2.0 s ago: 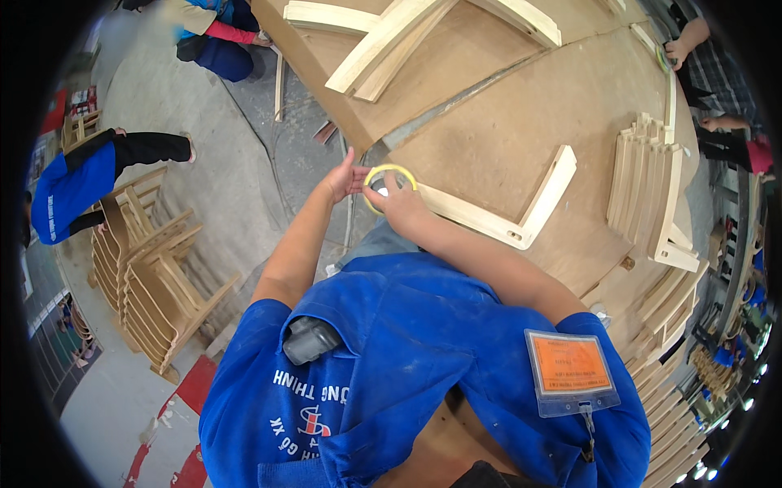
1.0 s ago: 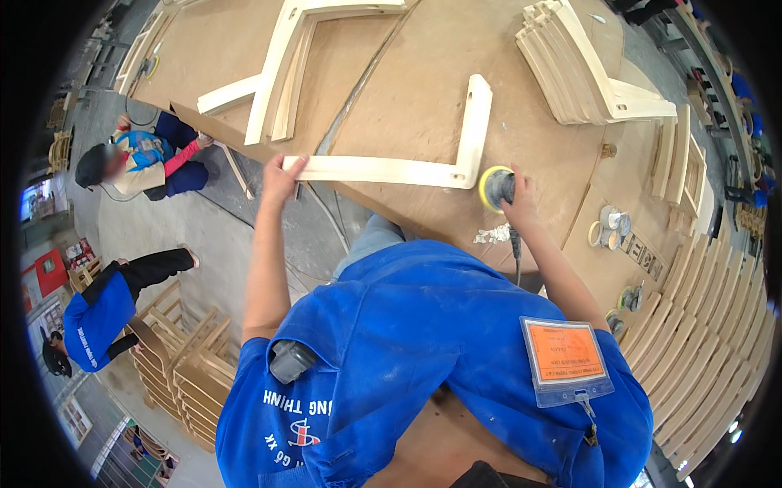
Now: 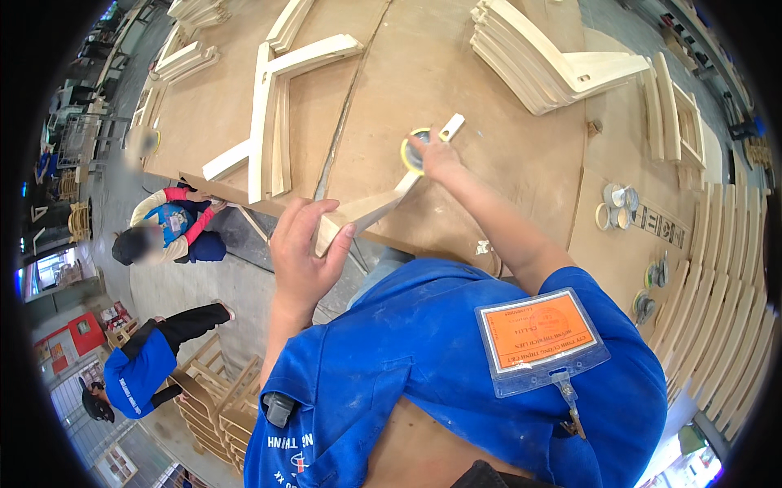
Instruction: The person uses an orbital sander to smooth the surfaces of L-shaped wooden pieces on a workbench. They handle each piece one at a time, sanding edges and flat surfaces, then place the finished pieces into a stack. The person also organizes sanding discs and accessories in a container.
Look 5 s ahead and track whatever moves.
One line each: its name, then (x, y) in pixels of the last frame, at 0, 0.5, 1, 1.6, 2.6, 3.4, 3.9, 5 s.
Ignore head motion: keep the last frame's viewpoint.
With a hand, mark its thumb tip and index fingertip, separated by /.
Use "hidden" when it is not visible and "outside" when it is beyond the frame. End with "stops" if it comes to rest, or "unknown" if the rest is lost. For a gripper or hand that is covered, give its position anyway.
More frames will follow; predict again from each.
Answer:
L-shaped wooden piece: (379, 206) (368, 205) (411, 141) (462, 126) (467, 95) (481, 97) (478, 132) (463, 124)
orbital sander with yellow pad: (420, 150) (446, 145) (512, 182) (531, 168) stops
left hand: (350, 227)/(333, 207) (340, 199)/(318, 173) outside outside outside outside (563, 23)/(544, 20) (545, 15)/(527, 16)
right hand: (429, 158)/(409, 137) (460, 153)/(443, 129) (515, 189)/(525, 159) (471, 120)/(474, 105) (464, 112)/(472, 116) (489, 128)/(495, 129) (502, 154)/(507, 156) (482, 153)/(488, 154)

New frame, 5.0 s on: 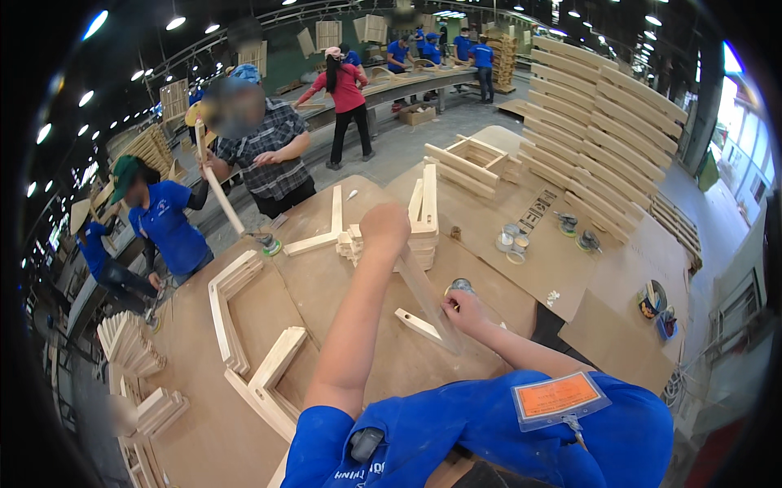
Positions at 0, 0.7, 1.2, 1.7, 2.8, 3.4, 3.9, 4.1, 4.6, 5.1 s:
L-shaped wooden piece: (428, 299) (425, 291) (427, 296) (433, 292) (433, 295) (434, 289) (441, 290) stops
left hand: (404, 214)/(396, 222) (405, 209)/(391, 218) (403, 205)/(391, 214) (408, 201)/(394, 205) (411, 210)/(407, 208) (421, 202)/(410, 207) (410, 200)/(403, 201) (414, 196)/(401, 202) (427, 199)/(411, 204) (431, 206)/(416, 212)
right hand: (444, 306)/(445, 303) (443, 306)/(446, 304) (439, 304)/(442, 303) (456, 303)/(457, 301) (453, 298)/(455, 296) (440, 335)/(442, 332) (476, 351)/(473, 350) (504, 355)/(505, 355) (471, 305)/(474, 304) (457, 302)/(459, 300)

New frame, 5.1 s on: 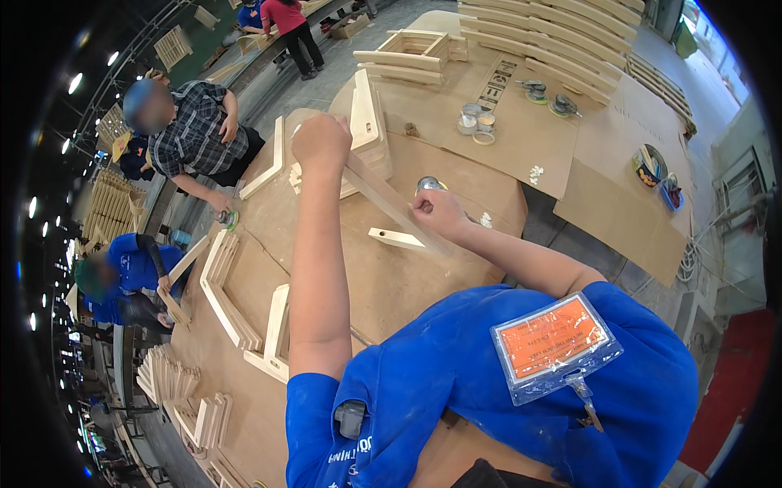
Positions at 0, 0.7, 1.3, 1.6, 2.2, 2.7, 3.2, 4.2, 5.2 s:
L-shaped wooden piece: (391, 205) (395, 205) (402, 211) (396, 215) (393, 216) (322, 241) (382, 257) (439, 239) (415, 283)
orbital sander with yellow pad: (429, 188) (429, 188) (429, 188) (429, 188) (429, 188) (429, 188) (431, 198) (489, 167) (436, 231)
left hand: (343, 121)/(331, 133) (358, 113)/(343, 125) (357, 116)/(344, 127) (347, 121)/(334, 132) (329, 142)/(300, 124) (364, 228)/(338, 243) (429, 306)/(404, 296) (426, 275)/(411, 273) (417, 303)/(404, 303)
right hand: (416, 211)/(417, 208) (418, 208)/(421, 206) (417, 203)/(421, 199) (438, 185)/(442, 184) (528, 184)/(531, 188) (495, 170)/(497, 167) (427, 203)/(414, 186) (497, 173)/(481, 153) (452, 239)/(421, 231)

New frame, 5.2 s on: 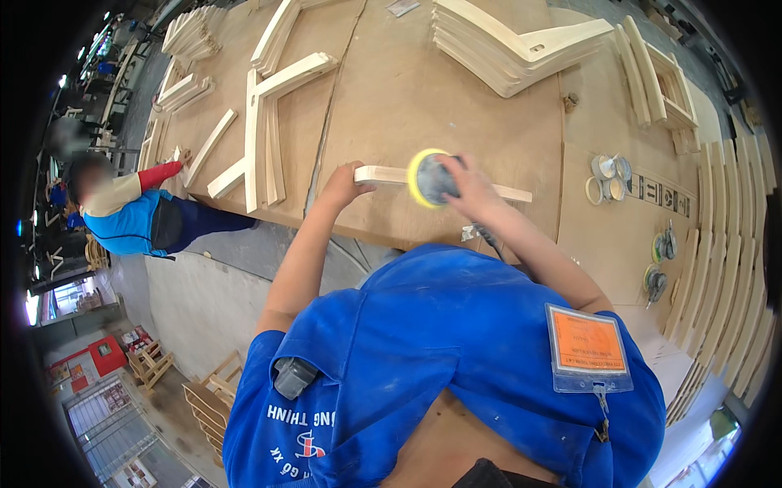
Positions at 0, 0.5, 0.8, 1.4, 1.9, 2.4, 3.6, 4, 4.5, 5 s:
L-shaped wooden piece: (393, 176) (417, 174) (404, 172) (377, 172) (370, 170) (408, 174) (419, 208) (421, 202) stops
orbital sander with yellow pad: (434, 178) (530, 195) (481, 188) (343, 173) (335, 167) (456, 175) (462, 194) (504, 160) (517, 155) (458, 179)
left hand: (372, 189)/(366, 175) (372, 184)/(367, 168) (377, 184)/(372, 169) (388, 182)/(384, 167) (389, 178)/(387, 163) (378, 186)/(376, 172) (384, 245)/(384, 218) (349, 286)/(341, 268) (349, 291)/(342, 279) (355, 301)/(349, 292)
right hand: (449, 196)/(439, 158) (530, 204)/(544, 176) (494, 202)/(500, 166) (398, 173)/(369, 151) (375, 167)/(352, 149) (469, 191)/(472, 154) (473, 199)/(459, 177) (511, 164)/(509, 142) (520, 160)/(528, 134) (465, 188)/(456, 162)

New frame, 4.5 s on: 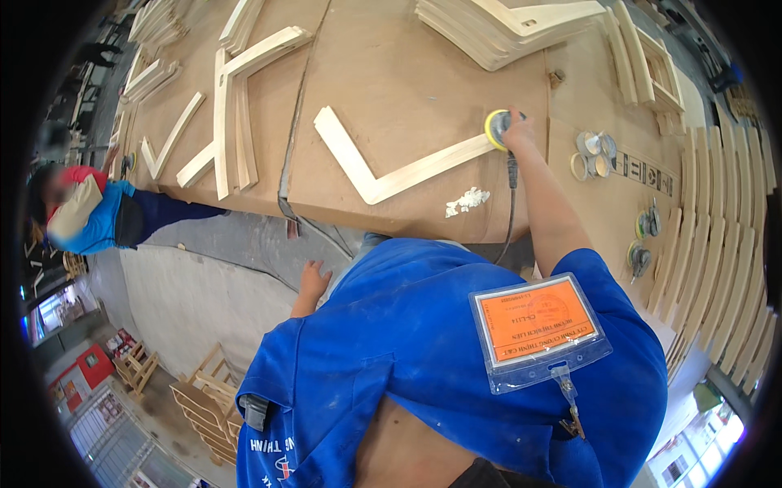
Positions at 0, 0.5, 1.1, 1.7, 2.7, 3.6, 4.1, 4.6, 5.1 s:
L-shaped wooden piece: (401, 179) (401, 179) (401, 179) (401, 179) (392, 180) (334, 160) (417, 19) (415, 64) (224, 103)
orbital sander with yellow pad: (502, 129) (443, 153) (385, 177) (459, 157) (463, 158) (517, 165) (505, 142) stops
left hand: (330, 274)/(321, 262) (336, 284)/(329, 275) (333, 275)/(329, 269) (332, 266)/(328, 271) (358, 186)/(333, 177) (297, 144)/(256, 123) (379, 95)/(385, 41) (381, 168)/(349, 124) (286, 196)/(271, 185)
right hand: (504, 134)/(512, 108) (448, 163)/(438, 136) (392, 188)/(367, 174) (465, 169)/(459, 138) (471, 169)/(465, 141) (519, 173)/(530, 145) (449, 144)/(453, 103) (408, 87)/(421, 68) (312, 152)/(309, 120)

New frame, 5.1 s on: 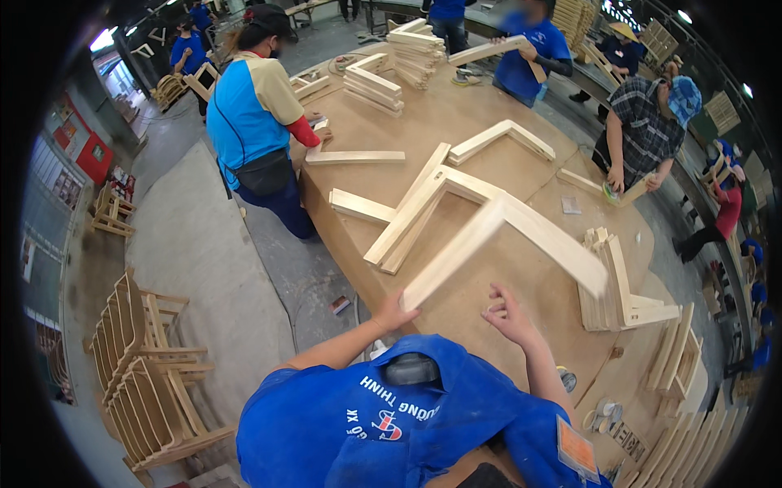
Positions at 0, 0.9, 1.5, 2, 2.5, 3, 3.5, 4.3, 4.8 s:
L-shaped wooden piece: (479, 232) (432, 188) (435, 220) (435, 220) hidden hidden hidden hidden hidden
left hand: (419, 312)/(409, 291) (393, 235)/(386, 207) (454, 305)/(474, 281) (436, 407)/(457, 411) (470, 439)/(477, 439) (497, 469)/(500, 469) outside outside outside
right hand: (484, 315)/(494, 291) (445, 422)/(459, 419) (367, 464)/(378, 467) (338, 480)/(347, 485) outside outside outside outside outside

